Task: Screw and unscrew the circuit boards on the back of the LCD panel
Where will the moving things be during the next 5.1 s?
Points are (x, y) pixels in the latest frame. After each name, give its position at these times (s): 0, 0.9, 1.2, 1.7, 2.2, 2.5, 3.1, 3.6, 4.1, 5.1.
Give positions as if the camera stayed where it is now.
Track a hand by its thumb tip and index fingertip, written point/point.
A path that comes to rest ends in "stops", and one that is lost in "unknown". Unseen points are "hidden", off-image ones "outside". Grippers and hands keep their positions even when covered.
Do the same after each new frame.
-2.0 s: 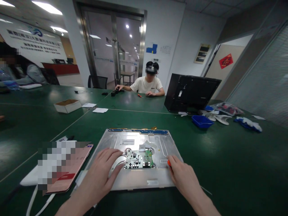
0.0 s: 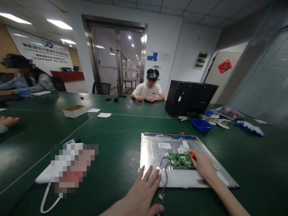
silver LCD panel: (178, 159) (196, 156) (198, 156) (203, 155) (209, 154) (209, 155) (209, 154) (209, 155) (209, 154) (212, 153)
orange-handled screwdriver: (193, 155) (208, 145) (200, 146) (197, 148) (218, 161) (217, 160) (216, 160) (216, 161) (216, 160) (221, 162)
left hand: (164, 210)/(164, 177) (194, 197)/(187, 171) (178, 176)/(171, 159) (189, 181)/(177, 159) (200, 183)/(186, 158) (199, 185)/(186, 157) (196, 184)/(187, 158) unknown
right hand: (191, 156)/(189, 156) (204, 145)/(206, 148) (193, 146)/(197, 150) (193, 148)/(194, 150) (212, 164)/(210, 162) (211, 163)/(210, 163) (212, 163)/(210, 162) (212, 162)/(211, 163) (211, 162)/(210, 163) (215, 162)/(213, 163)

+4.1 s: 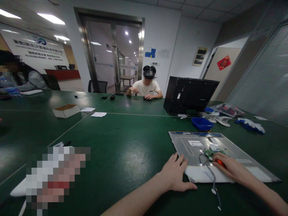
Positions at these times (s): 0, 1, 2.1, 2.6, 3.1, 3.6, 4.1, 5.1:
silver LCD panel: (212, 156) (215, 155) (224, 152) (231, 154) (240, 157) (177, 172) (142, 174) (136, 172)
orange-handled screwdriver: (220, 162) (225, 164) (200, 157) (205, 159) (211, 162) (127, 201) (144, 181) (166, 156)
left hand: (202, 193)/(189, 161) (204, 190)/(191, 159) (197, 170)/(195, 166) outside/(171, 206) outside/(147, 205) (151, 160)/(151, 150) (131, 153)/(135, 145) (118, 164)/(121, 162)
right hand: (214, 164)/(213, 164) (218, 163)/(216, 164) (196, 156)/(201, 162) unknown

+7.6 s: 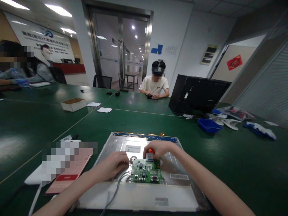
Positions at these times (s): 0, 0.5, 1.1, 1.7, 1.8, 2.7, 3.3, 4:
orange-handled screwdriver: (151, 151) (148, 148) (153, 145) (149, 147) (150, 146) hidden hidden (181, 190)
left hand: (127, 165)/(129, 168) (128, 167)/(129, 169) (133, 153)/(135, 155) (137, 154)/(138, 154) (138, 153)/(140, 154) (131, 166)/(139, 162) (133, 163)/(139, 160) (127, 180)/(133, 158)
right hand: (155, 158)/(145, 160) (150, 157)/(141, 161) (151, 150)/(148, 148) (148, 151)/(144, 150) (149, 150)/(145, 150) (165, 175)/(156, 170) unknown

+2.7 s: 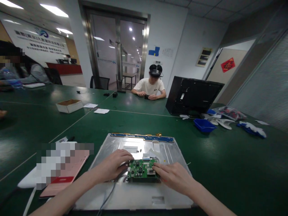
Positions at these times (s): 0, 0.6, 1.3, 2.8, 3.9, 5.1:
green circuit board: (143, 169) (142, 166) (146, 168) stops
orange-handled screwdriver: hidden hidden (177, 188) (173, 148) (167, 143) (161, 153)
small black screw: hidden hidden hidden (144, 147) (138, 159) (138, 158)
left hand: (127, 166)/(136, 162) (130, 163)/(135, 160) (124, 180)/(130, 158) (143, 152)/(145, 148) (137, 159)/(139, 159) (137, 157)/(139, 158)

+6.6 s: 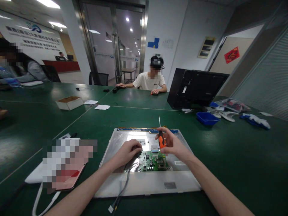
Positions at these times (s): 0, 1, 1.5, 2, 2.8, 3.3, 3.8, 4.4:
orange-handled screwdriver: (161, 139) (162, 131) (163, 129) (148, 119) (143, 129) (142, 131) stops
right hand: (160, 153)/(157, 131) (162, 129)/(159, 133) (159, 129)/(158, 130) (144, 122)/(147, 109) (142, 134)/(141, 123) (141, 137)/(139, 127) (142, 140)/(139, 129) (142, 139)/(139, 130)

